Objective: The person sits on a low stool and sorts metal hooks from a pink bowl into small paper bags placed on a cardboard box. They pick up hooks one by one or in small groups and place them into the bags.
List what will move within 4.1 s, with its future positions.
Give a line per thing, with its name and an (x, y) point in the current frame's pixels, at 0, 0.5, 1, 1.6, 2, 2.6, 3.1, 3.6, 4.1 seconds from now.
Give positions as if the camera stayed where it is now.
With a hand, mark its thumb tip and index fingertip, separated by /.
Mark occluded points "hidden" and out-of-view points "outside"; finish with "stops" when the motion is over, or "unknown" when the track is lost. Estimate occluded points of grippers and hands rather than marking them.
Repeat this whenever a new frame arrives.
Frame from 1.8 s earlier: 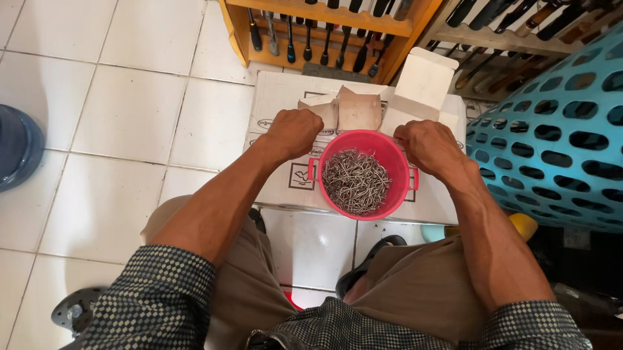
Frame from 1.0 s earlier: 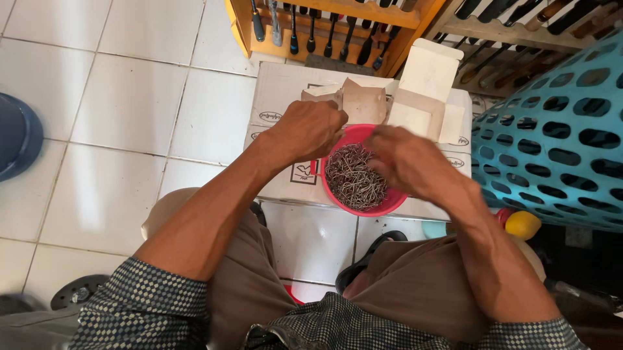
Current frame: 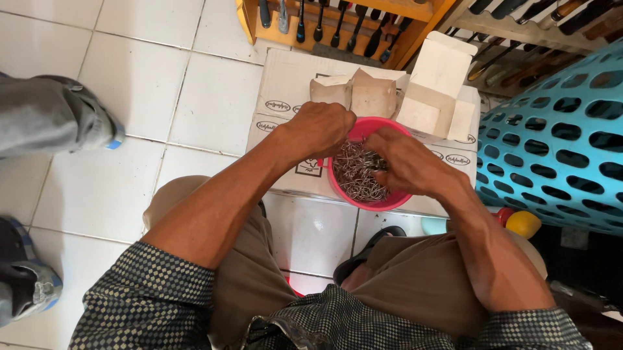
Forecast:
left hand: (336, 134)/(339, 130) (338, 135)/(343, 130) (364, 139)/(371, 133) (355, 147)/(361, 146) (357, 147)/(363, 144) (370, 141)/(368, 147) (369, 157)/(357, 164) (377, 150)/(376, 165) (366, 165)/(363, 175)
right hand: (377, 178)/(369, 154) (381, 162)/(374, 144) (384, 155)/(385, 145) (377, 165)/(375, 157) (395, 152)/(390, 146) (407, 164)/(401, 160) (406, 150)/(394, 148) (409, 144)/(394, 136) (407, 149)/(390, 139)

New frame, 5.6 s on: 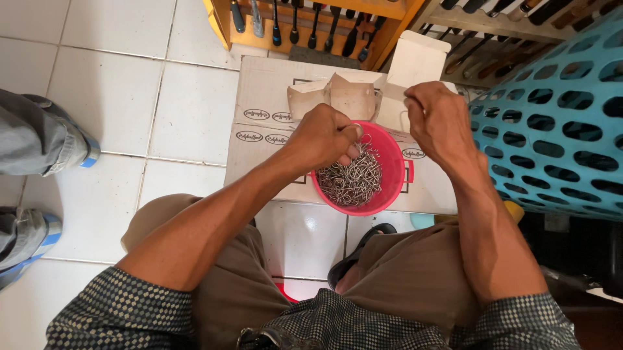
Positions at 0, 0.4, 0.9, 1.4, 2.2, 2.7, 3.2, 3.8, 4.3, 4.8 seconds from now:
metal hook: hidden (359, 142) (362, 140) (365, 127) (373, 142) (373, 129) (372, 103) (357, 101) hidden hidden
left hand: (357, 133)/(361, 147) (357, 127)/(360, 142) (354, 123)/(358, 138) (359, 113)/(366, 131) (351, 120)/(357, 138) (347, 128)/(347, 144) (343, 170)/(342, 170) (342, 178)/(345, 178) (345, 166)/(347, 172) (322, 137)/(331, 134)
right hand: (410, 100)/(402, 92) (367, 155)/(356, 138) (370, 151)/(361, 136) (368, 154)/(361, 132) (383, 143)/(375, 131) (391, 129)/(384, 121) (383, 108)/(380, 99) (368, 104)/(363, 95) (370, 125)/(359, 121) (351, 162)/(349, 162)

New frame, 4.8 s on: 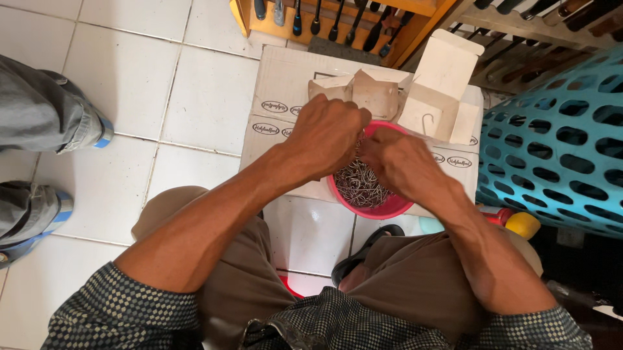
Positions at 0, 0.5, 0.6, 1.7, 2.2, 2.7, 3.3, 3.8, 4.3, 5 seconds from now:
left hand: (343, 135)/(353, 133) (338, 131)/(347, 128) (338, 133)/(347, 129) (363, 161)/(370, 152) (335, 113)/(339, 117) (323, 110)/(321, 112) (313, 116)/(311, 115) (324, 125)/(323, 123) (376, 152)/(380, 153) (376, 138)/(382, 151)
right hand: (369, 163)/(367, 162) (352, 169)/(354, 172) (351, 169)/(352, 170) (401, 141)/(395, 141) (391, 116)/(386, 107) (393, 121)/(389, 116) (389, 166)/(372, 162) (398, 159)/(391, 166) (405, 149)/(398, 155) (405, 146)/(394, 149)

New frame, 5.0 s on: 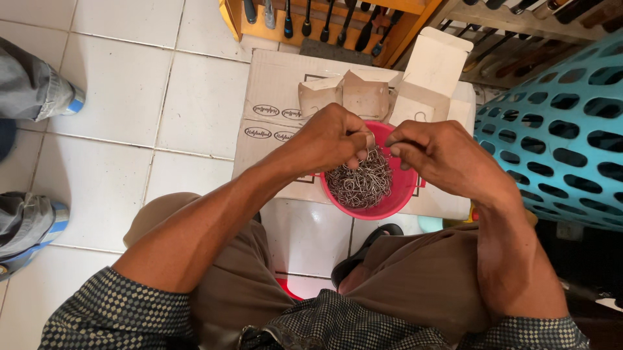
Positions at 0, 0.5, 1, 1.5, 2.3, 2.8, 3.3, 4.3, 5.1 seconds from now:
metal hook: (381, 147) (372, 129) (384, 109) (382, 109) (362, 103) stops
left hand: (364, 139)/(371, 152) (363, 125)/(368, 140) (333, 117)/(327, 133) (330, 118)/(322, 132) (328, 118)/(319, 131) (333, 120)/(323, 130) (343, 134)/(336, 143) (358, 152)/(362, 158) (364, 147)/(361, 155)
right hand: (393, 146)/(383, 149) (379, 143)/(379, 148) (395, 112)/(397, 118) (385, 111)/(388, 115) (379, 112)/(381, 117) (379, 158)/(374, 162) (383, 156)/(377, 157) (384, 146)/(373, 152) (403, 127)/(392, 102)

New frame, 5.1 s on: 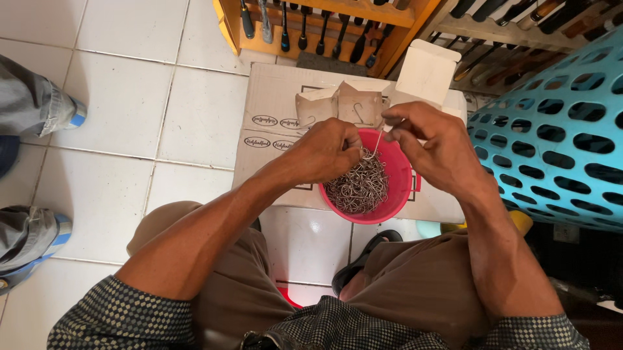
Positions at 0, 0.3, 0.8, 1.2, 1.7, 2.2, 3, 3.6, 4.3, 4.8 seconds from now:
long metal hook: (377, 143) (369, 148) (368, 158) (373, 136) (410, 113) (406, 121) stops
metal hook: hidden hidden hidden (372, 145) (352, 142) hidden hidden hidden (307, 140) hidden
left hand: (359, 153)/(357, 160) (355, 146)/(361, 156) (352, 146)/(359, 156) (364, 132)/(366, 140) (337, 126)/(343, 129) (291, 133)/(298, 141) (289, 157)/(291, 156) (288, 162)/(288, 160) (282, 145)/(288, 150) (285, 149)/(287, 154)
right hand: (396, 133)/(385, 109) (382, 141)/(374, 140) (364, 158)/(361, 149) (372, 142)/(374, 136) (423, 110)/(421, 111) (426, 108)/(425, 103) (377, 162)/(374, 166) (382, 157)/(370, 155) (378, 179)/(374, 178) (375, 187)/(369, 187)

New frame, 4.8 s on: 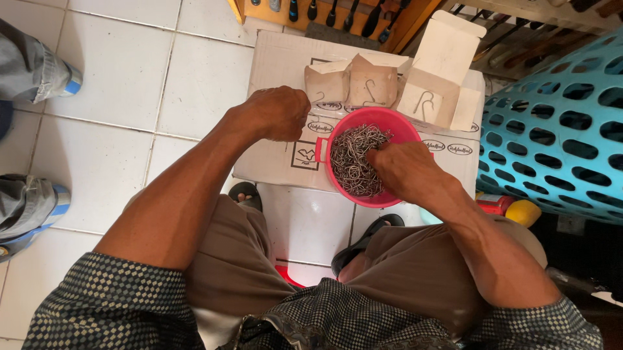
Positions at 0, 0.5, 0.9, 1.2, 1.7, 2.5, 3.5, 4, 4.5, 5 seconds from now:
metal hook: hidden hidden hidden hidden hidden (384, 145) (362, 128) (354, 136) (333, 145) hidden
left hand: (293, 124)/(295, 130) (294, 138)/(296, 141) (295, 134)/(299, 139) (287, 128)/(292, 131) (278, 133)/(285, 135) (314, 109)/(314, 119) (377, 126)/(379, 116) (355, 122)/(357, 121) (318, 137)/(333, 140) (289, 139)/(298, 148)
right hand: (385, 168)/(378, 168) (362, 179)/(360, 168) (361, 170)/(359, 172) (377, 165)/(371, 167) (386, 160)/(375, 159) (393, 144)/(379, 144) (361, 151)/(355, 155) (359, 144)/(359, 158) (341, 155)/(340, 163) (379, 129)/(373, 136)

